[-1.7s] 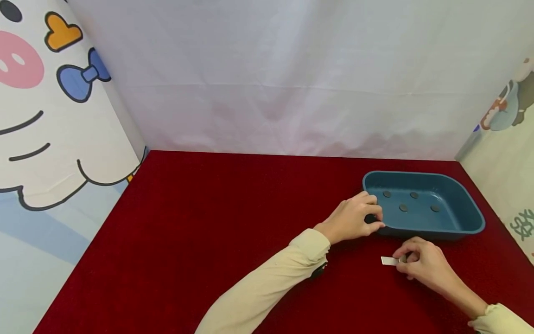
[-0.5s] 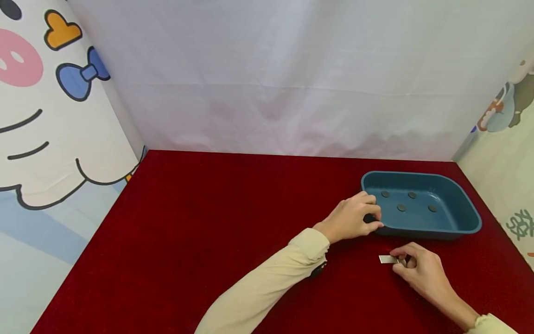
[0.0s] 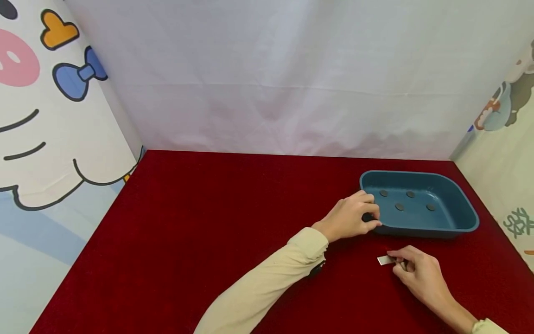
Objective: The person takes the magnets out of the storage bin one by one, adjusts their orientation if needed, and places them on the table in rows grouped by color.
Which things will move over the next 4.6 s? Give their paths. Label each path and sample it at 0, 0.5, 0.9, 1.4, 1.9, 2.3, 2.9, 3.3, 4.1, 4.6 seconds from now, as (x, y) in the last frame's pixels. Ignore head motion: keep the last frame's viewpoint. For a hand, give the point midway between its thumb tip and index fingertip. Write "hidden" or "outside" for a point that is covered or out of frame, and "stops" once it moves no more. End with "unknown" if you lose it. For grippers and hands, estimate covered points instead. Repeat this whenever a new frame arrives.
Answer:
silver rectangular magnet: (403, 265) hidden hidden hidden hidden (428, 295) (420, 265) (421, 267) (429, 268) (430, 269)
right hand: (382, 254) (385, 260) (386, 262) (390, 267) (400, 273) (412, 287) (404, 258) (408, 263) (417, 261) (419, 246)

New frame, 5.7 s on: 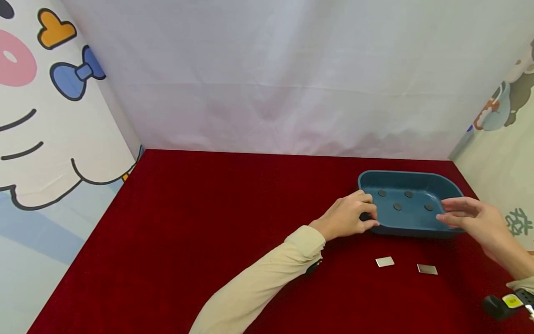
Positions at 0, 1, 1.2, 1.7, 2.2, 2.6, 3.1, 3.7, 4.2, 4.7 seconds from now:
dark gray round magnet: (428, 207) (428, 207) (428, 207) (428, 207) (427, 207) (425, 207) (426, 206) (431, 200) (435, 201) (439, 210)
right hand: (424, 206) (417, 197) (419, 199) (415, 201) (414, 203) (410, 205) (411, 205) (416, 199) (418, 200) (420, 207)

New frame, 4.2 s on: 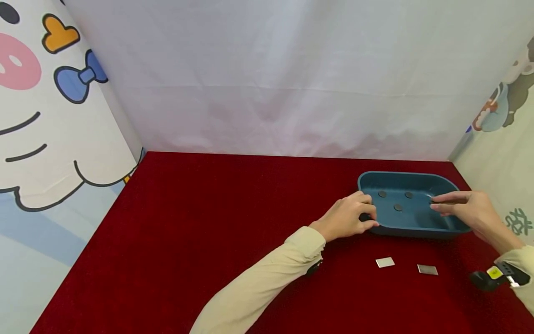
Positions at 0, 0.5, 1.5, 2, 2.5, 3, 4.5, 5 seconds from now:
dark gray round magnet: (434, 201) (437, 209) (427, 234) (419, 242) (406, 256) (400, 267) (388, 283) (387, 284)
right hand: (418, 200) (420, 207) (413, 231) (405, 237) (395, 249) (389, 259) (376, 275) (374, 281)

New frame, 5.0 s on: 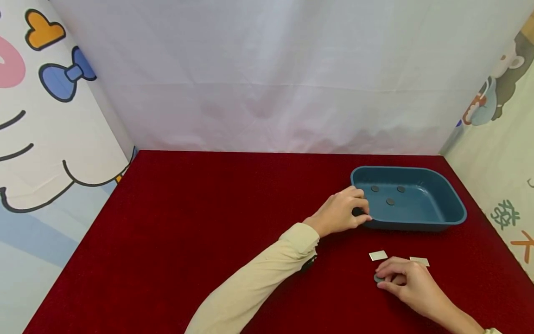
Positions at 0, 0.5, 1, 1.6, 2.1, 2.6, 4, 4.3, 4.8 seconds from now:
right hand: (367, 275) (370, 272) (380, 259) (394, 239) (397, 227) (396, 214) (392, 196) (390, 195) (386, 195)

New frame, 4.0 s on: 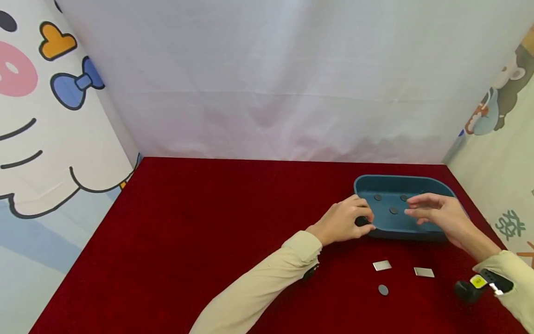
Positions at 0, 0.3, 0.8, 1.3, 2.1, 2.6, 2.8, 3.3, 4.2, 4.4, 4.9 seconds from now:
dark gray round magnet: (393, 211) (393, 211) (393, 211) (393, 211) (393, 209) (396, 207) (397, 206) (404, 206) (412, 217) (413, 219) (418, 231)
right hand: (395, 204) (393, 203) (389, 203) (383, 206) (378, 208) (382, 205) (383, 204) (389, 203) (400, 212) (399, 216) (404, 225)

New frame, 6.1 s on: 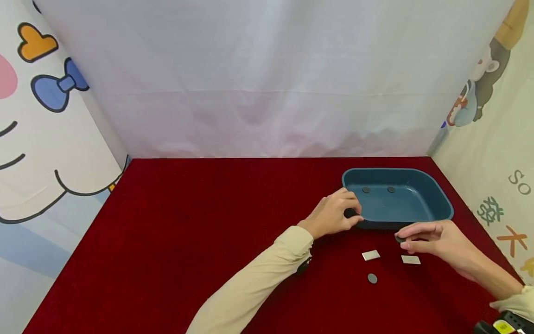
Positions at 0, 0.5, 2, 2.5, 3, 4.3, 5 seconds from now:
dark gray round magnet: (400, 239) (398, 247) (395, 266) (394, 271) (394, 277) stops
right hand: (390, 234) (388, 242) (385, 260) (382, 265) (384, 270) (378, 274) (389, 252)

